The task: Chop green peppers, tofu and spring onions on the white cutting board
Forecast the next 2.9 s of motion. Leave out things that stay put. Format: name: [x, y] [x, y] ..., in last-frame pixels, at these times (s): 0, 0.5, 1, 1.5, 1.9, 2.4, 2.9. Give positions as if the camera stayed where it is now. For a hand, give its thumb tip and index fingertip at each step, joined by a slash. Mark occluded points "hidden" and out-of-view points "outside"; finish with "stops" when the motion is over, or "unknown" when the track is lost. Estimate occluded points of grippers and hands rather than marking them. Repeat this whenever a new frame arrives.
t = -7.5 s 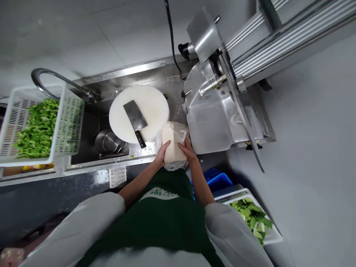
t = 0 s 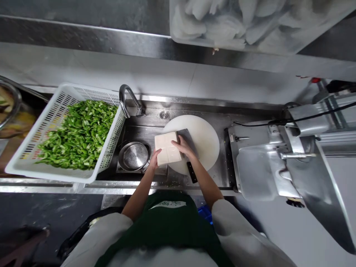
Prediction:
white tofu block: [167, 148] [168, 148] [175, 148] [177, 153] [177, 153] [177, 150] [178, 149]
black-handled cleaver: [187, 145] [195, 144] [202, 145] [183, 145] [183, 146] [183, 146] [179, 149]
left hand: [161, 149]/[161, 145] [164, 150]/[161, 144] [170, 152]/[162, 146] [179, 147]/[180, 142] [180, 148]/[181, 144] [180, 147]/[180, 143] [174, 152]/[173, 148]
right hand: [174, 142]/[177, 136] [202, 162]/[203, 150] [209, 161]/[209, 162] [193, 164]/[193, 164] [193, 165]/[192, 164] [190, 163]/[190, 164] [186, 168]/[186, 170]

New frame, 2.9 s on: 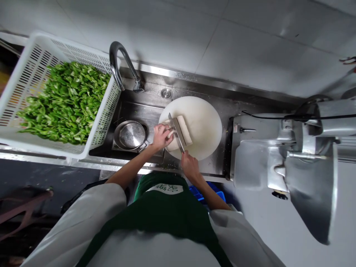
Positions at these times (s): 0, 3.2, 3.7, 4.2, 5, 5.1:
white tofu block: [178, 133] [176, 153] [176, 153] [191, 149] stops
black-handled cleaver: [179, 134] [200, 135] [200, 135] [204, 124] [195, 149] [188, 151]
round white cutting board: [190, 128] [186, 138] [191, 131] stops
left hand: [173, 136]/[172, 132] [161, 122]/[161, 122] [165, 131]/[163, 129] [183, 146]/[179, 134] [175, 145]/[171, 134] [177, 145]/[173, 135]
right hand: [183, 154]/[184, 156] [205, 162]/[212, 161] [217, 141]/[224, 137] [218, 136]/[218, 131] [196, 173]/[195, 172] [188, 175]/[187, 175]

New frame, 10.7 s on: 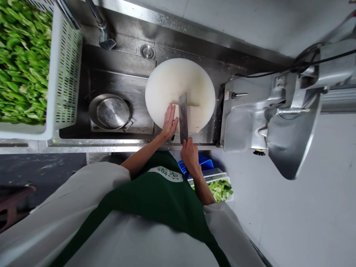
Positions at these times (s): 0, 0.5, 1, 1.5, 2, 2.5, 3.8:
black-handled cleaver: [184, 119] [181, 117] [185, 118] [184, 117] [212, 122] [203, 119] [187, 118]
left hand: [177, 120]/[175, 106] [179, 121]/[178, 108] [181, 122]/[180, 116] [181, 123]/[180, 116] [189, 138]/[191, 127] [196, 130]/[202, 115] [178, 116]/[173, 102]
right hand: [185, 142]/[184, 143] [181, 138]/[180, 139] [187, 140]/[186, 141] [186, 138]/[184, 139] [205, 142]/[204, 143] [200, 139]/[198, 140] [189, 140]/[187, 141]

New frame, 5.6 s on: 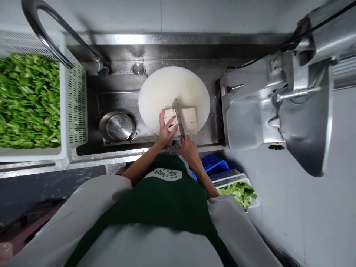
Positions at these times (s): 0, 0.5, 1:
black-handled cleaver: [179, 119] [182, 119] [186, 119]

